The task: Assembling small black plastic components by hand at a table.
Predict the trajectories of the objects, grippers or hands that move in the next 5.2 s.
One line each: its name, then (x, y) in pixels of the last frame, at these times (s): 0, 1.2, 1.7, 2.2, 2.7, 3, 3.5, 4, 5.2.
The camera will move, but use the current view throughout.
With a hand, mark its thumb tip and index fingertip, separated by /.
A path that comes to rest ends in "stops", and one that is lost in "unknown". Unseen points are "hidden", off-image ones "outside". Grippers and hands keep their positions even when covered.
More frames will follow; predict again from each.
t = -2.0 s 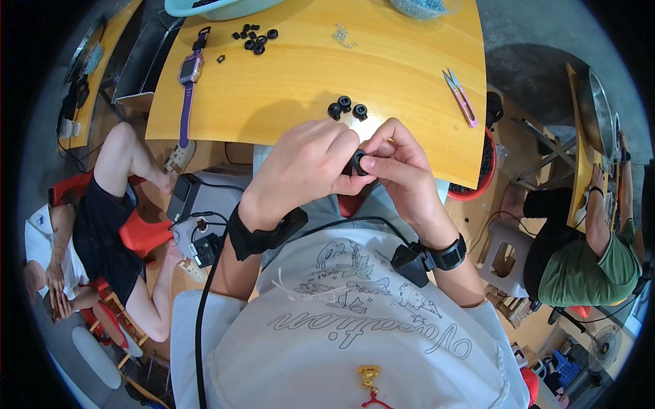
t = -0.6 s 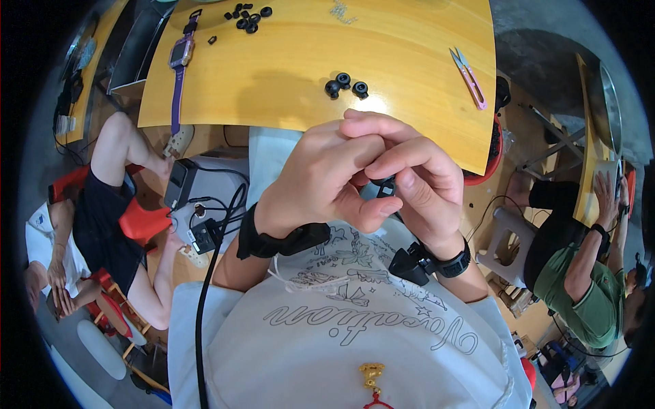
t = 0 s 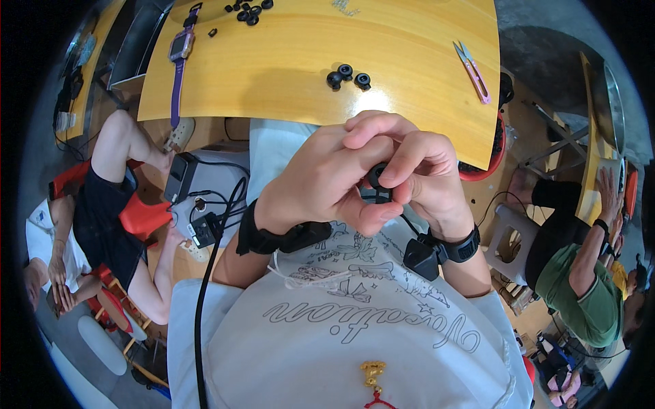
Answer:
round black plastic housing: (379, 175) (377, 165) (375, 158) (372, 142) (360, 132) (359, 127) (356, 167) (348, 130) (355, 132)
small black plastic plunger: (383, 194) (374, 183) (365, 168) hidden hidden hidden hidden (386, 114) hidden
left hand: (400, 211)/(391, 177) (387, 204)/(380, 168) (390, 184)/(378, 150) (358, 116)/(384, 141) (363, 99)/(365, 128) (361, 93)/(362, 126) (370, 124)/(336, 175) (337, 83)/(340, 151) (376, 140)/(349, 141)
right hand: (385, 193)/(391, 190) (376, 180)/(384, 172) (374, 167)/(383, 164) (370, 154)/(370, 137) (367, 140)/(369, 123) (365, 145)/(368, 125) (364, 142)/(355, 136) (392, 122)/(382, 111) (373, 155)/(372, 141)

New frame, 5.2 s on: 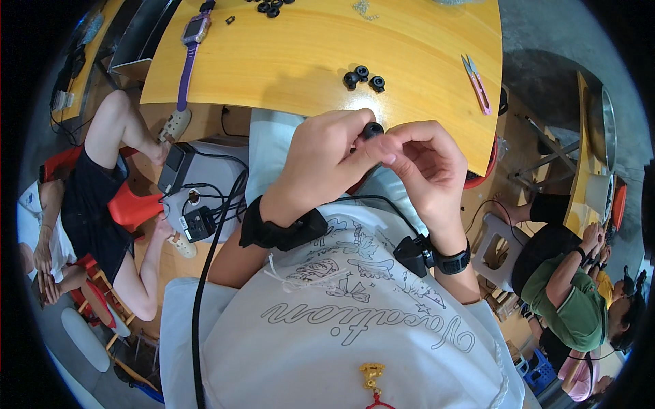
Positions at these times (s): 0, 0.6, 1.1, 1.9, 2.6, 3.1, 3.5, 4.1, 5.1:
round black plastic housing: (372, 131) (377, 137) (397, 155) (404, 148) (397, 148) (402, 156) (394, 163) (382, 187) (341, 75)
small black plastic plunger: hidden (380, 150) (391, 154) (413, 162) (408, 147) (412, 158) (404, 171) hidden hidden
left hand: (395, 139)/(363, 139) (395, 162)/(365, 135) (424, 181)/(385, 163) (434, 199)/(398, 150) (396, 159)/(382, 149) (406, 165)/(384, 151) (408, 185)/(377, 154) (397, 194)/(367, 181) (350, 85)/(333, 64)
right hand: (387, 154)/(389, 140) (407, 148)/(395, 144) (381, 193)/(370, 108) (468, 189)/(415, 112) (406, 148)/(405, 155) (409, 163)/(404, 162) (409, 167)/(402, 174) (422, 170)/(396, 182) (407, 107)/(406, 99)

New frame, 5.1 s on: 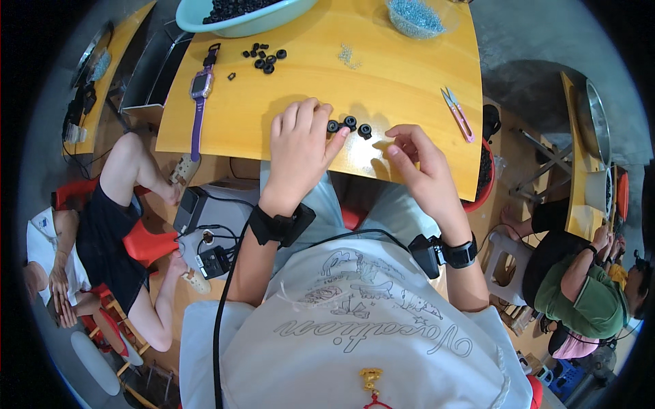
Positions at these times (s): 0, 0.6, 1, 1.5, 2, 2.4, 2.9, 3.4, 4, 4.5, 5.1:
round black plastic housing: (268, 69) (268, 69) (267, 71) (320, 101) (322, 107) (321, 104) (321, 92) (321, 81) (324, 92) (331, 120) (312, 76)
small metal spring: hidden hidden hidden hidden hidden (377, 76) (361, 74) (360, 72) (373, 81) (388, 95) (412, 66)
left hand: (342, 132)/(326, 114) (273, 79)/(250, 66) (269, 77)/(261, 68) (318, 111)/(321, 94) (325, 115)/(323, 98) (324, 111)/(325, 96) (344, 69)/(339, 72) (351, 81)/(344, 80) (361, 89)/(354, 82) (371, 111)/(373, 110) (325, 74)/(312, 68)
right hand: (394, 148)/(393, 140) (394, 141)/(392, 129) (368, 72)/(366, 61) (383, 78)/(382, 75) (387, 75)/(382, 69) (385, 73)/(379, 68) (375, 77)/(365, 69) (363, 79)/(363, 66) (382, 85)/(384, 76) (396, 93)/(404, 81) (421, 72)/(413, 62)

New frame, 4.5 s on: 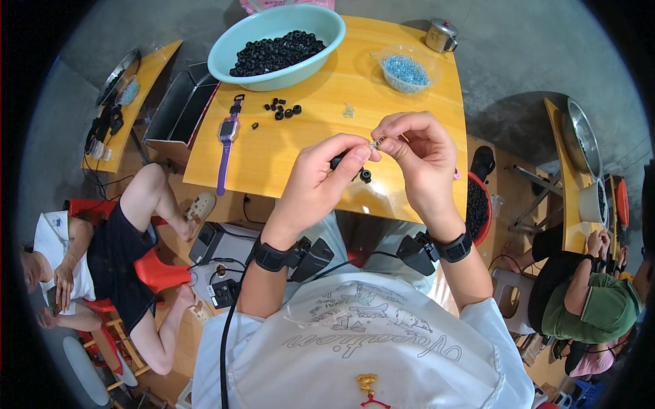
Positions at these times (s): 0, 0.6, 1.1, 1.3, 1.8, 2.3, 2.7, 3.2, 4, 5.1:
round black plastic housing: (337, 162) (323, 130) (313, 110) (320, 136) (316, 167) (303, 168) (267, 165) (258, 166) (335, 183) (351, 195)
small metal spring: (378, 142) (398, 118) (388, 139) (382, 142) (336, 169) (304, 167) (266, 164) (258, 165) hidden hidden
small black plastic plunger: (281, 101) (281, 101) (281, 101) (281, 101) (281, 101) (281, 101) (281, 101) (295, 90) (344, 182) (356, 203)
left hand: (365, 154)/(368, 154) (332, 128)/(321, 122) (312, 106)/(328, 97) (323, 144)/(316, 117) (317, 176)/(314, 157) (296, 169)/(303, 164) (246, 167)/(272, 164) (250, 173)/(250, 175) (326, 188)/(323, 178) (355, 207)/(351, 183)
right hand: (384, 140)/(388, 130) (405, 122)/(399, 115) (395, 146)/(389, 135) (390, 148)/(385, 135) (346, 174)/(345, 166) (308, 167)/(309, 154) (290, 99)/(294, 98) (294, 94)/(299, 88) (353, 185)/(351, 176) (363, 196)/(358, 188)

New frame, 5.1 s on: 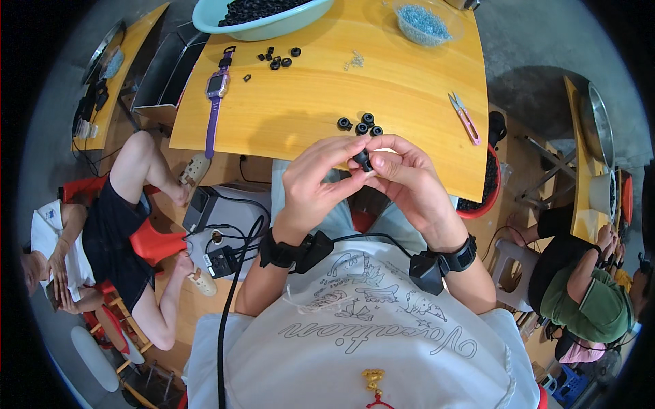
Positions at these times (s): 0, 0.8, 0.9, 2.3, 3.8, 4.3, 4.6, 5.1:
round black plastic housing: (360, 156) (357, 172) (358, 173) (400, 221) (382, 189) (378, 195) (375, 211) (380, 224)
small black plastic plunger: (366, 167) hidden hidden (405, 232) (389, 200) (385, 203) (385, 221) (375, 259)
left hand: (364, 171)/(361, 143) (361, 189)/(347, 165) (363, 190)/(347, 166) (420, 232)/(404, 212) (396, 208)/(374, 177) (397, 208)/(369, 187) (405, 233)/(372, 202) (402, 248)/(368, 213)
right hand: (375, 158)/(368, 148) (366, 179)/(372, 166) (366, 180)/(372, 168) (373, 245)/(378, 194) (391, 189)/(386, 202) (392, 190)/(385, 198) (395, 227)/(390, 196) (387, 231)/(389, 234)

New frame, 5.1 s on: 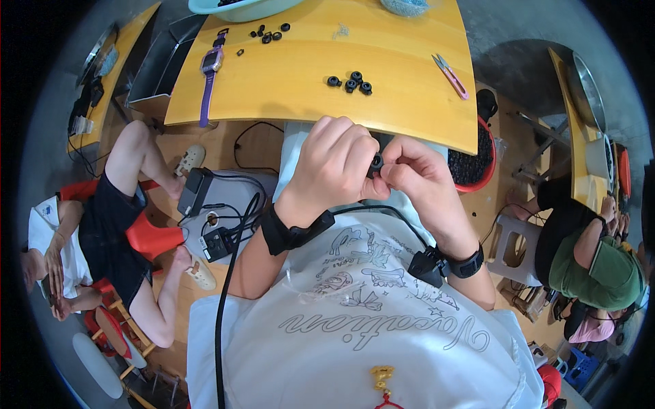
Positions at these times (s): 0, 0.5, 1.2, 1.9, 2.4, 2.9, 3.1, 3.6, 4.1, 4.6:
round black plastic housing: (376, 163) (361, 209) (380, 225) (363, 196) (355, 201) (351, 205) (365, 227) (387, 251) (328, 88) (332, 88)
small black plastic plunger: (374, 188) (367, 224) (386, 243) hidden hidden (359, 218) (372, 240) (390, 266) hidden hidden
left hand: (401, 185)/(362, 153) (388, 228)/(363, 205) (410, 253)/(383, 220) (385, 208)/(352, 186) (382, 220)/(347, 188) (380, 224)/(345, 197) (390, 238)/(363, 215) (407, 255)/(395, 231) (340, 98)/(323, 73) (348, 98)/(335, 56)
right hand: (384, 169)/(386, 173) (387, 254)/(374, 171) (378, 294)/(346, 209) (375, 209)/(371, 214) (366, 209)/(368, 220) (368, 212)/(365, 213) (356, 268)/(348, 203) (354, 301)/(340, 254) (390, 96)/(393, 74) (368, 102)/(365, 64)

